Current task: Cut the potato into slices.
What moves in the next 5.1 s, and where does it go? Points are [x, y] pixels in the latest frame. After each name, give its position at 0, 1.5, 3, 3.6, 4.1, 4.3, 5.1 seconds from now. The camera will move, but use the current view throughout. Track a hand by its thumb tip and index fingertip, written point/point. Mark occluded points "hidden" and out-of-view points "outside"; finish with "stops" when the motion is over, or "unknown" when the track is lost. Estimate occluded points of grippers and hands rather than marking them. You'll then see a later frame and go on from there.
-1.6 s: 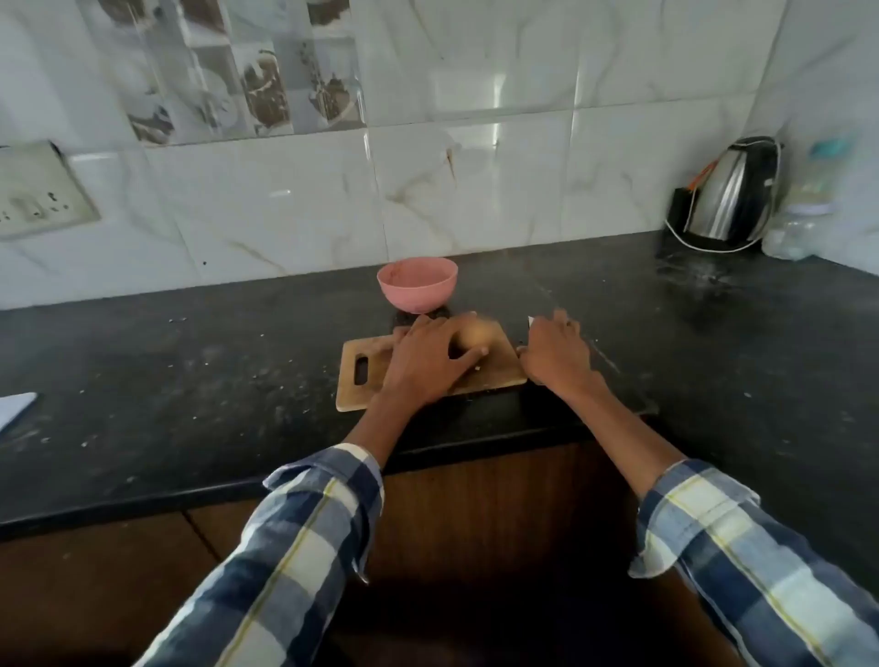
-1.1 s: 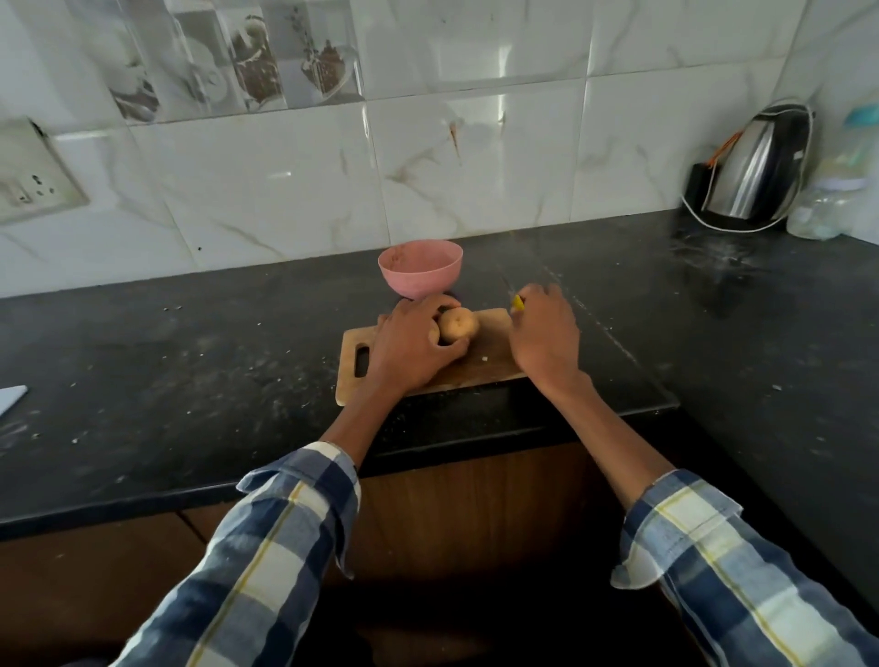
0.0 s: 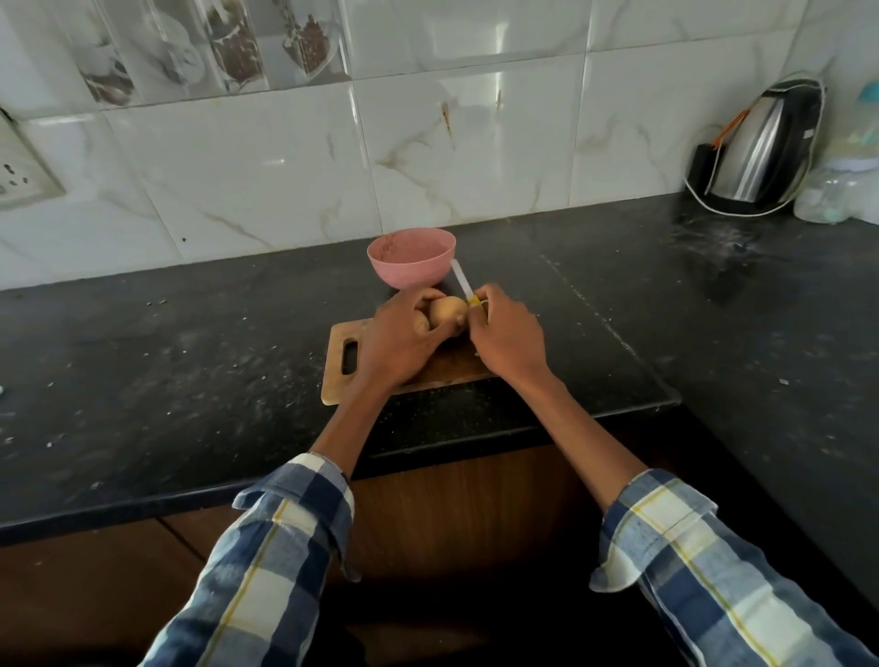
yellow-handled knife: [468, 292] [476, 310] [481, 330] [483, 337] [486, 324] [478, 315] [476, 317]
left hand: [462, 319]/[447, 299] [453, 315]/[438, 294] [455, 325]/[445, 298] [447, 328]/[444, 299] [451, 325]/[439, 298] [449, 324]/[437, 298] [441, 330]/[440, 301]
right hand: [470, 303]/[472, 301] [473, 317]/[477, 304] [479, 333]/[477, 323] [479, 339]/[478, 328] [483, 334]/[493, 319] [478, 322]/[490, 310] [470, 319]/[476, 317]

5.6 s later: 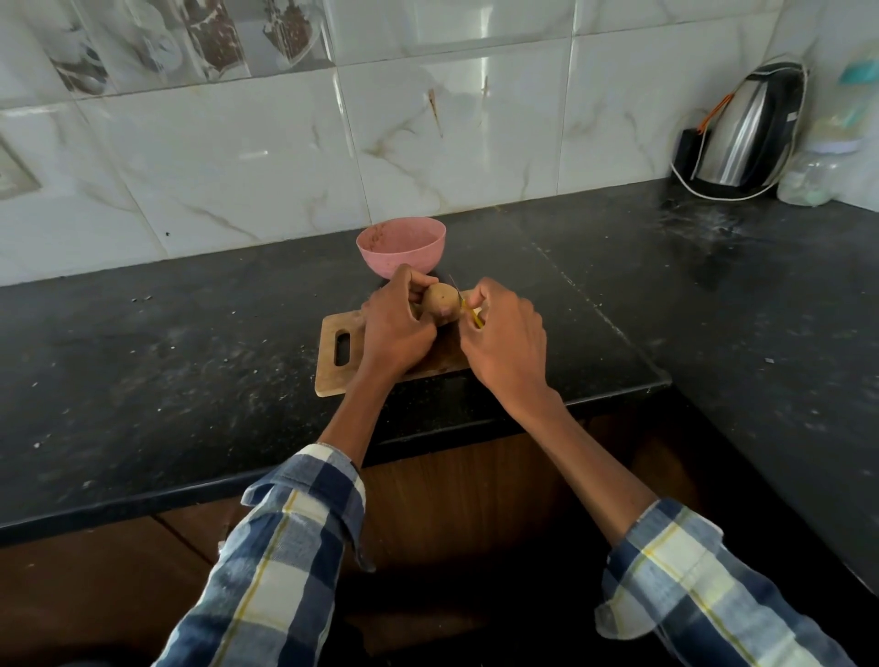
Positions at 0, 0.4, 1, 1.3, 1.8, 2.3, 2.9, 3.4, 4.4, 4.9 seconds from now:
yellow-handled knife: [470, 311] [470, 315] [472, 324] [472, 330] [475, 335] [462, 301] [457, 298] [465, 317] [464, 325] [463, 337]
right hand: [464, 316]/[470, 313] [467, 320]/[472, 318] [468, 329]/[474, 328] [468, 330]/[470, 322] [473, 336]/[479, 336] [464, 311]/[472, 304] [450, 304]/[461, 302] [461, 320]/[467, 318] [461, 319]/[461, 311] [462, 336]/[461, 332]

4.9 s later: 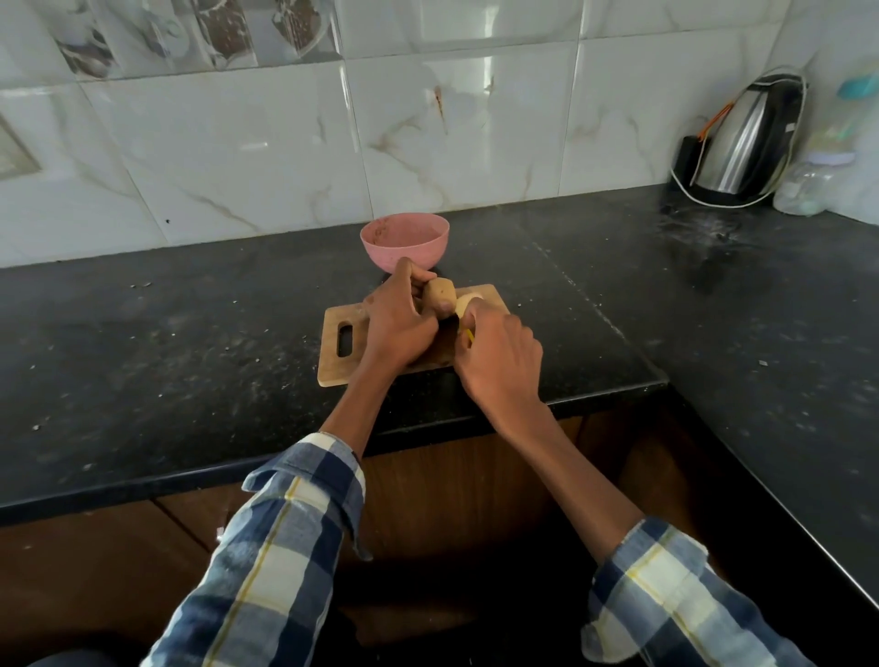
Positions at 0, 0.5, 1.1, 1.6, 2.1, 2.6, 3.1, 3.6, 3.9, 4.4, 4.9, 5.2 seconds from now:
yellow-handled knife: [466, 331] [469, 320] [459, 296] [460, 304] [461, 310] [459, 315] [458, 326] [464, 336] [467, 336] [459, 295] [451, 292] [451, 302]
right hand: [464, 330]/[464, 326] [469, 324]/[479, 325] [459, 306]/[469, 299] [458, 309]/[465, 304] [456, 311]/[461, 306] [454, 313]/[458, 308] [462, 320]/[460, 311] [462, 335]/[462, 331] [467, 340]/[470, 336] [461, 307]/[472, 302] [446, 301]/[455, 297] [449, 309]/[455, 303]

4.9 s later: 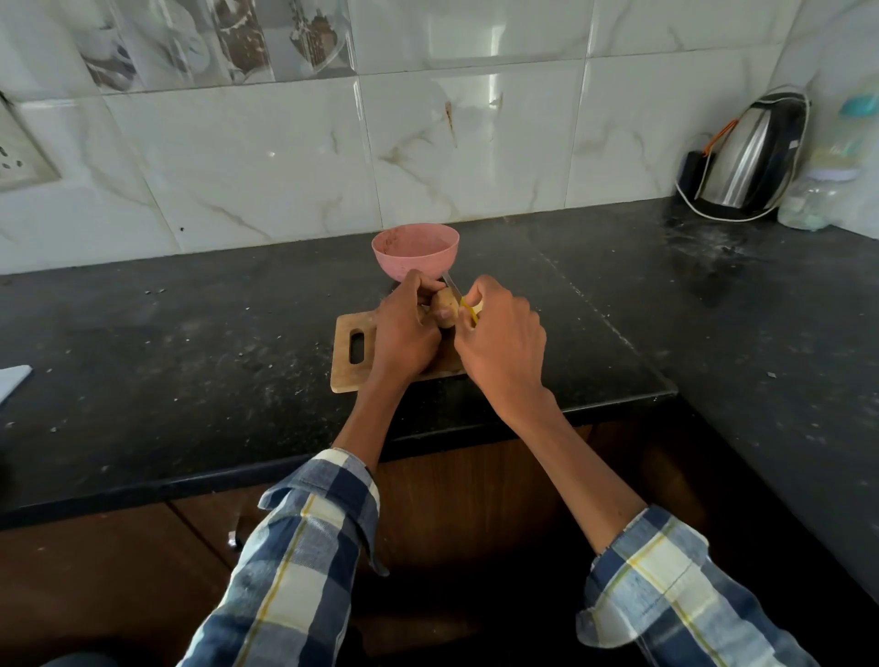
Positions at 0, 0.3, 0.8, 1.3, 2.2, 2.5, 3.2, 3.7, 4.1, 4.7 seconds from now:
yellow-handled knife: [463, 301] [463, 311] [466, 323] [464, 329] [465, 346] [473, 348] [477, 348] [466, 309] stops
right hand: [458, 310]/[467, 307] [461, 318]/[467, 312] [464, 322]/[468, 318] [459, 325]/[461, 319] [465, 343]/[464, 340] [469, 350]/[468, 347] [470, 349]/[478, 343] [465, 317]/[475, 309] [456, 313]/[464, 307] [456, 315]/[462, 312]

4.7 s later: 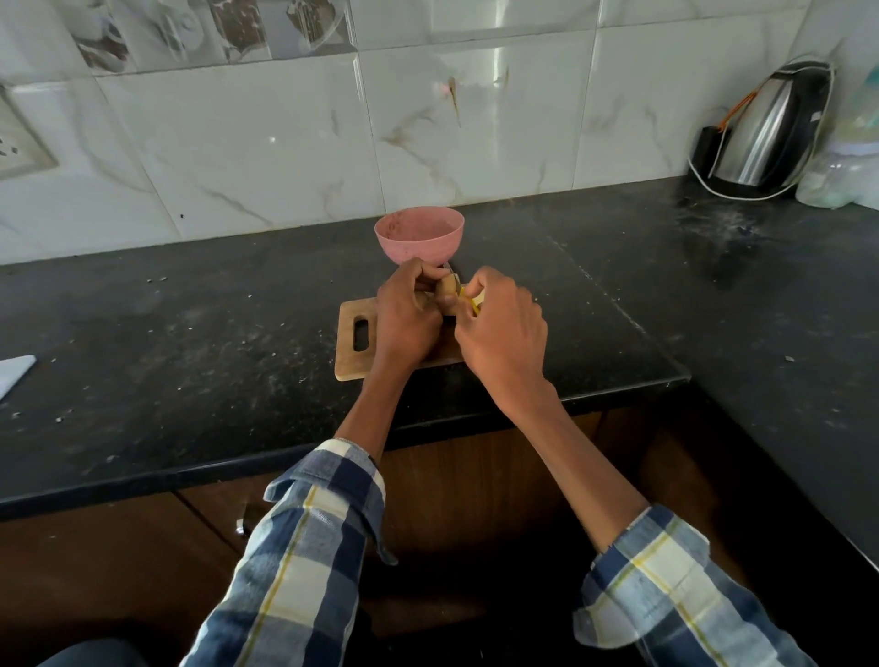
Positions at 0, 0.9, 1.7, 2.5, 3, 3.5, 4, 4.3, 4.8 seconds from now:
yellow-handled knife: [467, 297] [466, 322] [465, 334] [480, 343] [479, 331] [467, 300] [456, 298] [457, 307] [456, 311]
right hand: [463, 300]/[468, 297] [463, 318]/[466, 309] [463, 330]/[463, 323] [478, 343]/[481, 333] [475, 334]/[485, 330] [469, 306]/[479, 299] [451, 301]/[459, 292] [453, 305]/[461, 299] [451, 312]/[459, 301]

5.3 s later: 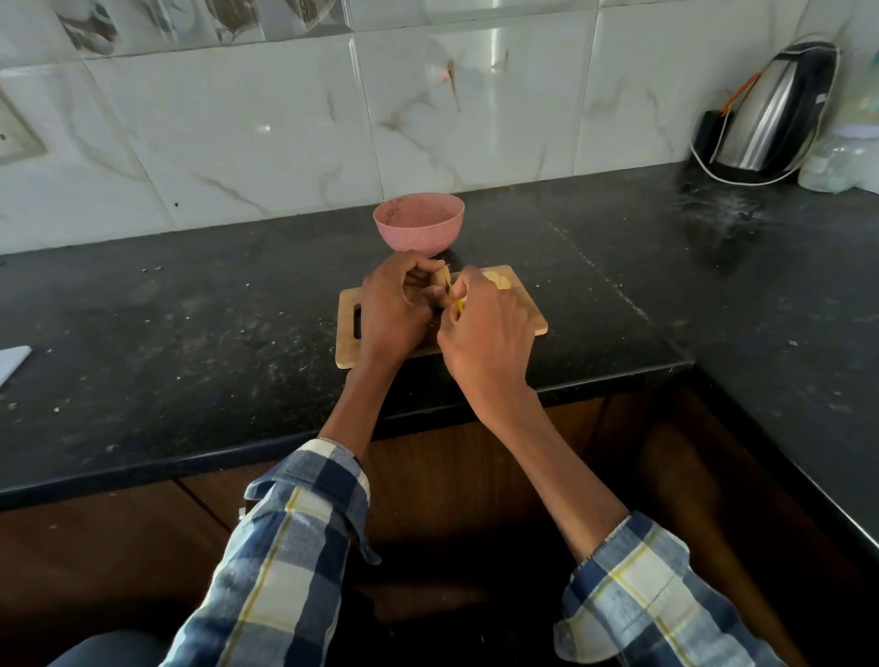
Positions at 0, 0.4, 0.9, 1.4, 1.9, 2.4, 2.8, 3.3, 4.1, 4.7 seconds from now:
yellow-handled knife: [456, 300] [453, 304] [451, 312] [453, 327] [450, 323] [464, 327] [464, 328] [470, 340] [466, 297] [469, 295]
left hand: [429, 293]/[440, 274] [427, 292]/[437, 271] [425, 295]/[437, 276] [430, 296]/[436, 279] [430, 298]/[434, 280] [433, 294]/[431, 278] [434, 297]/[431, 280] [433, 297]/[433, 277] [438, 291]/[434, 277] [452, 292]/[438, 274]
right hand: [446, 301]/[453, 291] [450, 305]/[450, 296] [446, 310]/[447, 296] [452, 331]/[453, 313] [453, 320]/[452, 310] [460, 331]/[466, 323] [461, 326]/[462, 317] [469, 348]/[475, 343] [464, 301]/[477, 292] [470, 299]/[479, 296]

